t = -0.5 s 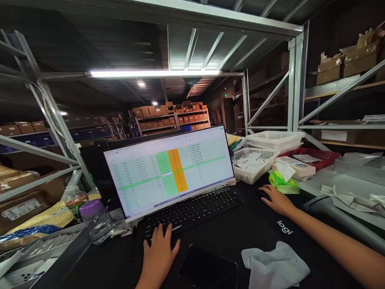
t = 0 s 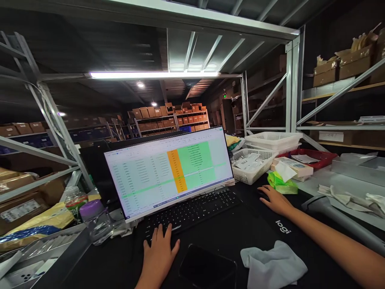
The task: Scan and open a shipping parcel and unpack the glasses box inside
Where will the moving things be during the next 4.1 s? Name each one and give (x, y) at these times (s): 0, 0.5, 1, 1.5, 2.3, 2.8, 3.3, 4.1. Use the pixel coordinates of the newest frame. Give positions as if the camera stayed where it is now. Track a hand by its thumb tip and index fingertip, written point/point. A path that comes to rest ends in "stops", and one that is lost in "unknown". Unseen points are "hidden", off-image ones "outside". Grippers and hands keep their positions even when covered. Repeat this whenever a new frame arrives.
right hand: (261, 198)/(257, 189) (262, 200)/(257, 190) (262, 202)/(258, 191) (262, 204)/(256, 195) (259, 199)/(255, 189) (260, 201)/(256, 192) (262, 204)/(257, 193) (261, 207)/(255, 197)

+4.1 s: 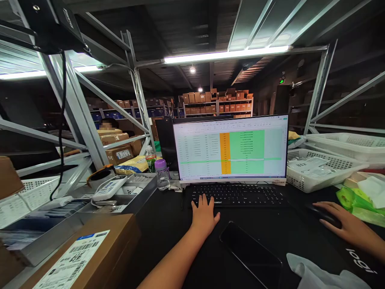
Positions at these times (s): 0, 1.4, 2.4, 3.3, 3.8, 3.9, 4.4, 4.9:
right hand: (320, 220)/(312, 206) (319, 218)/(311, 205) (317, 218)/(309, 206) (320, 212)/(313, 203) (323, 212)/(314, 202) stops

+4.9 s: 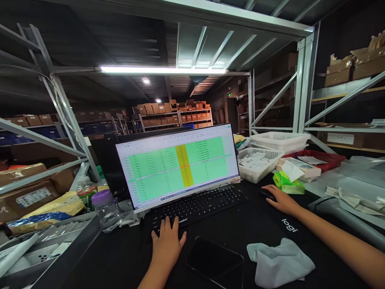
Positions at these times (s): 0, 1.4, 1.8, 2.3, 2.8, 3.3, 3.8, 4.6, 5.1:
left hand: (181, 232)/(175, 217) (181, 234)/(163, 216) (182, 235)/(173, 223) stops

